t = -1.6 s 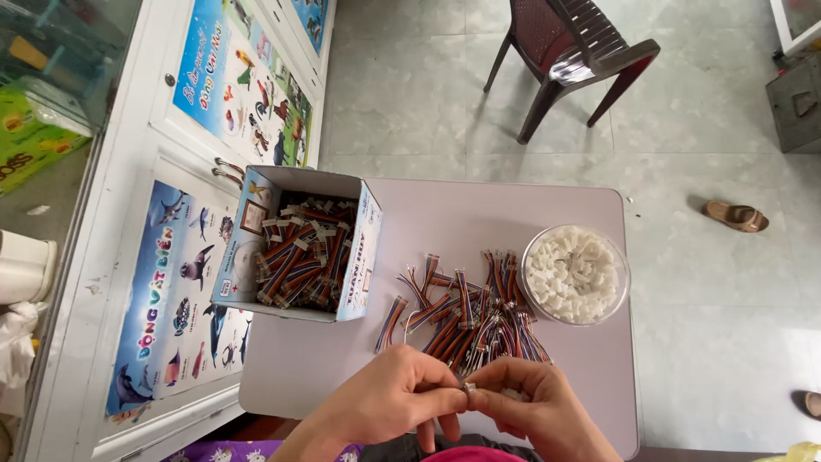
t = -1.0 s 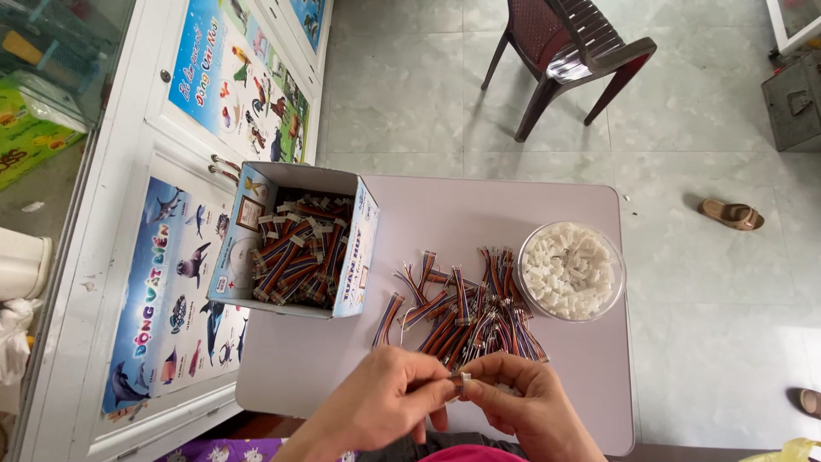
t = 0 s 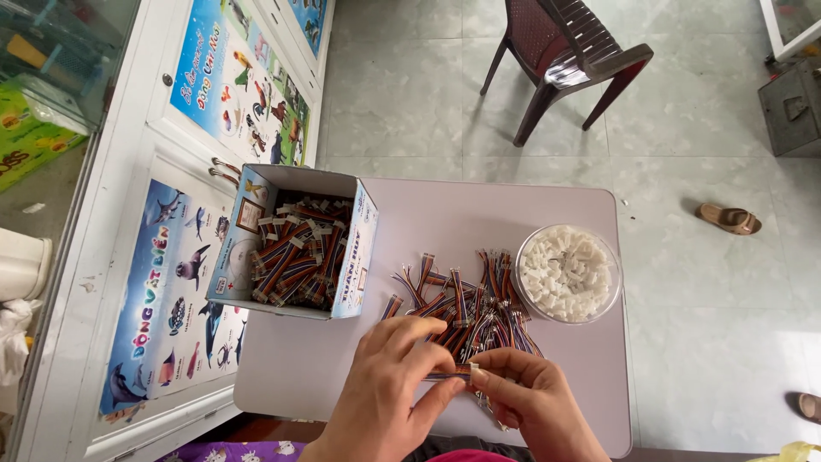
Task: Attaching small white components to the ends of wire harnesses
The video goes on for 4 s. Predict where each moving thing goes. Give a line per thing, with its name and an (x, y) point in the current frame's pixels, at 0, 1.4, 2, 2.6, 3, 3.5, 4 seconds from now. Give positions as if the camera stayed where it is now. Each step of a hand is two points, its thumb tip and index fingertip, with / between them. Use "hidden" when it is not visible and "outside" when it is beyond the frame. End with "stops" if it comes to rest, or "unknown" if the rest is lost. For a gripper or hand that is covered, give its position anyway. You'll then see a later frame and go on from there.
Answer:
handful of white connectors: hidden hidden hidden hidden (591, 289) (494, 338) hidden
left hand: (460, 381)/(446, 372) (391, 299)/(388, 286) (428, 357)/(415, 353) (440, 340)/(431, 332) (449, 309)/(454, 311) (473, 309)/(470, 296) (474, 319)/(478, 303)
right hand: (476, 375)/(474, 372) (578, 274)/(568, 259) (545, 285)/(554, 289) (562, 270)/(559, 276) (594, 248)/(584, 270) (477, 298)/(474, 322) (466, 355)/(486, 382)

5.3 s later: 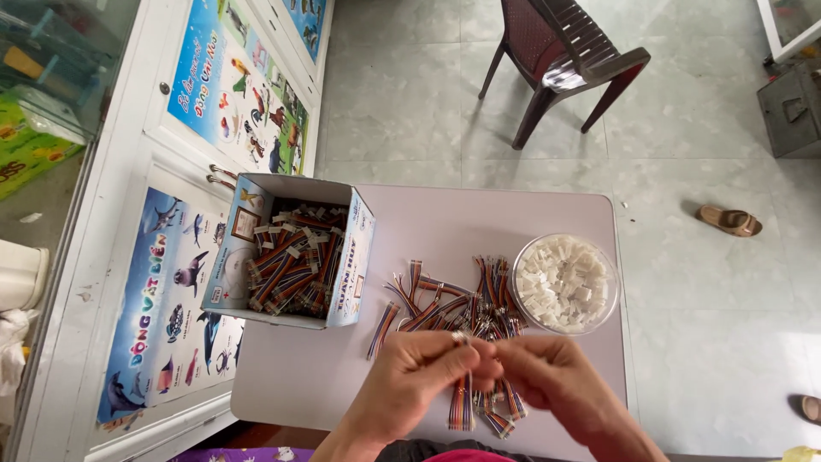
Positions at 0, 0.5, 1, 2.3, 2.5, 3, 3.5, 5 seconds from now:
multicolored wire harness: (462, 385) (469, 416) (462, 424) (457, 391) (455, 395) (461, 400) (461, 399) (454, 388)
handful of white connectors: hidden hidden (531, 370) (517, 378) (516, 384) (518, 384) (519, 384) (514, 389)
left hand: (475, 354)/(494, 352) (492, 390)/(514, 397) (499, 386)/(508, 408) (474, 394)/(477, 420) (470, 400)/(467, 429) (473, 405)/(466, 429) (470, 412)/(463, 433) (458, 396)/(446, 423)
right hand: (497, 348)/(500, 378) (488, 362)/(461, 375) (478, 365)/(479, 381) (483, 382)/(471, 372) (480, 397)/(466, 387) (487, 394)/(473, 385) (482, 397)/(469, 387) (472, 387)/(471, 382)

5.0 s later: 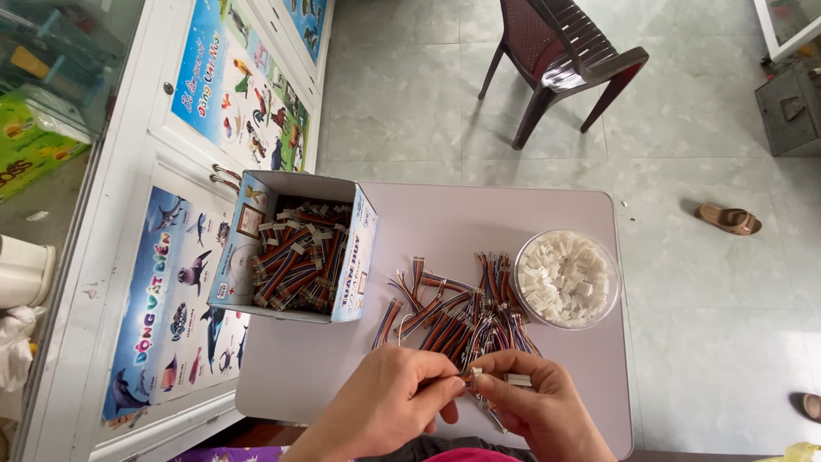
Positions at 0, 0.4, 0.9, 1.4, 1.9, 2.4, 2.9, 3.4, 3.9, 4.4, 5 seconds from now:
multicolored wire harness: hidden hidden hidden hidden (430, 332) (447, 343) (451, 381) (447, 395) (455, 374) (458, 389) (458, 386)
handful of white connectors: (517, 380) (509, 386) (505, 370) (552, 356) hidden hidden hidden hidden (511, 375) hidden hidden
small white connector: (476, 372) (467, 378) (463, 360) hidden hidden hidden hidden hidden hidden hidden hidden
left hand: (463, 386)/(451, 412) (453, 386)/(439, 407) (452, 366)/(439, 389) (427, 337)/(421, 350) (412, 354)/(413, 362) (465, 371)/(479, 363) (467, 363)/(482, 360) (471, 368)/(478, 380) (469, 381)/(477, 392) (466, 400)/(466, 418) (463, 397)/(461, 415)
right hand: (476, 379)/(474, 374) (466, 384)/(463, 382) (463, 368)/(458, 364) (542, 313)/(520, 325) (477, 350)/(457, 352) (451, 389)/(482, 422) (485, 353)/(474, 381) (474, 341)/(457, 360) (491, 362)/(466, 337) (481, 384)/(465, 377) (482, 387)/(466, 379)

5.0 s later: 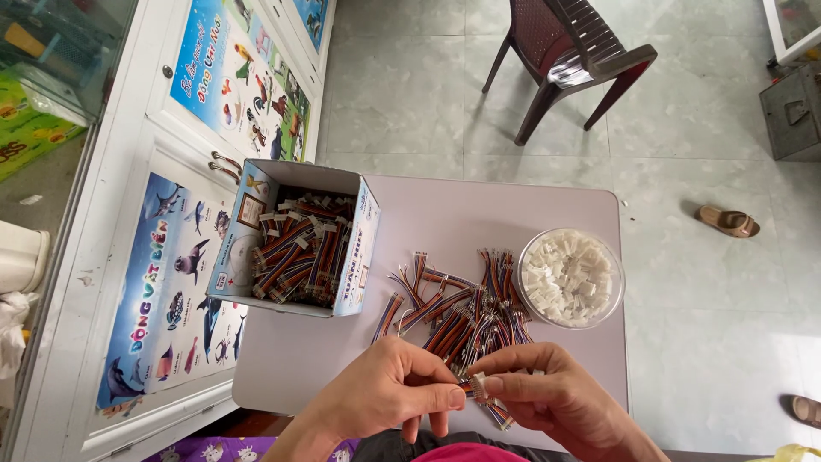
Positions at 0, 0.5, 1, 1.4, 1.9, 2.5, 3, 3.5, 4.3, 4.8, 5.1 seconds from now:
multicolored wire harness: (459, 386) (459, 384) (451, 376) (447, 373) (446, 368) hidden hidden hidden hidden hidden hidden
multicolored wire harness: hidden hidden hidden hidden hidden hidden (434, 350) (458, 374) (459, 376) (458, 419) (451, 375)
handful of white connectors: hidden (530, 374) (506, 380) (504, 378) (503, 374) (546, 371) hidden hidden hidden hidden (521, 379)
small white connector: (478, 381) (474, 380) (461, 374) (458, 372) (458, 365) hidden hidden hidden hidden hidden hidden
left hand: (466, 398)/(463, 417) (463, 393)/(459, 408) (456, 385)/(447, 405) (446, 380)/(433, 405) (448, 371)/(434, 403) (436, 360)/(417, 357) (453, 363)/(441, 378) (436, 323)/(462, 335) (469, 352)/(481, 344) (494, 386)/(506, 400) (471, 376)/(472, 397)
right hand: (483, 388)/(467, 379) (476, 384)/(466, 380) (459, 378)/(457, 378) (457, 376)/(457, 375) (456, 372)/(450, 371) (537, 316)/(511, 336) (450, 365)/(438, 383) (462, 388)/(466, 407) (478, 394)/(468, 409) (481, 363)/(481, 383) (510, 355)/(484, 344)

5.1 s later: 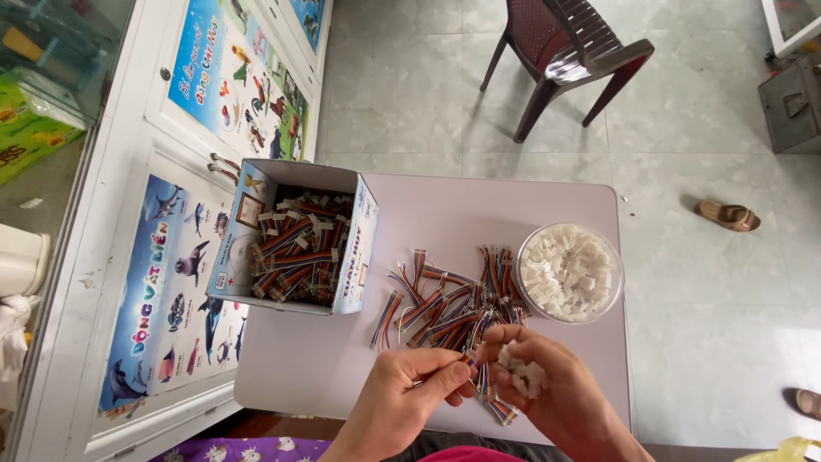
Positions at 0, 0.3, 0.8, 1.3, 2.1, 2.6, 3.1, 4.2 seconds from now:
multicolored wire harness: (452, 368) (459, 388) (460, 390) (463, 399) (462, 393) (462, 392) (462, 392) (456, 370)
small white connector: hidden hidden (482, 378) (479, 388) (484, 390) (481, 390) (480, 391) (467, 364)
left hand: (472, 368)/(473, 390) (487, 391)/(486, 419) (482, 395)/(478, 423) (483, 411)/(486, 425) (468, 402)/(463, 422) (468, 406)/(460, 420) (467, 404)/(459, 418) (459, 375)/(444, 404)
right hand: (510, 348)/(485, 338) (498, 363)/(477, 345) (484, 383)/(463, 374) (482, 396)/(467, 404) (488, 391)/(473, 387) (487, 392)/(469, 385) (486, 395)/(474, 385) (468, 369)/(463, 367)

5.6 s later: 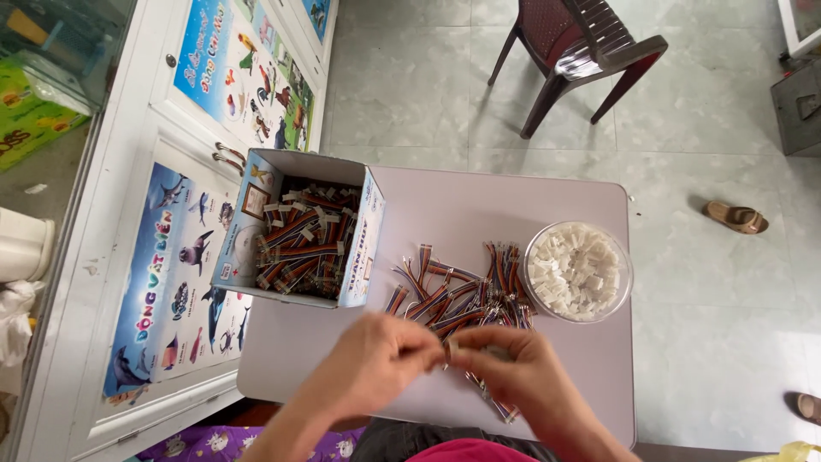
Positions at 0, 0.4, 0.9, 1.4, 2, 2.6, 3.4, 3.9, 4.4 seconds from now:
multicolored wire harness: hidden hidden (468, 310) (463, 305) (485, 395) (467, 344) (468, 385) stops
left hand: (441, 358)/(437, 373) (403, 293)/(410, 291) (459, 326)/(462, 323) (486, 332)/(497, 322) (512, 375)/(525, 385) (477, 349)/(483, 360) (488, 396)/(474, 416) (481, 396)/(475, 416) (477, 399)/(468, 414)
right hand: (453, 354)/(447, 350) (554, 303)/(534, 291) (488, 346)/(467, 344) (480, 339)/(489, 367) (499, 333)/(476, 360) (505, 352)/(483, 344) (489, 384)/(473, 375) (496, 387)/(482, 375) (492, 391)/(478, 378)

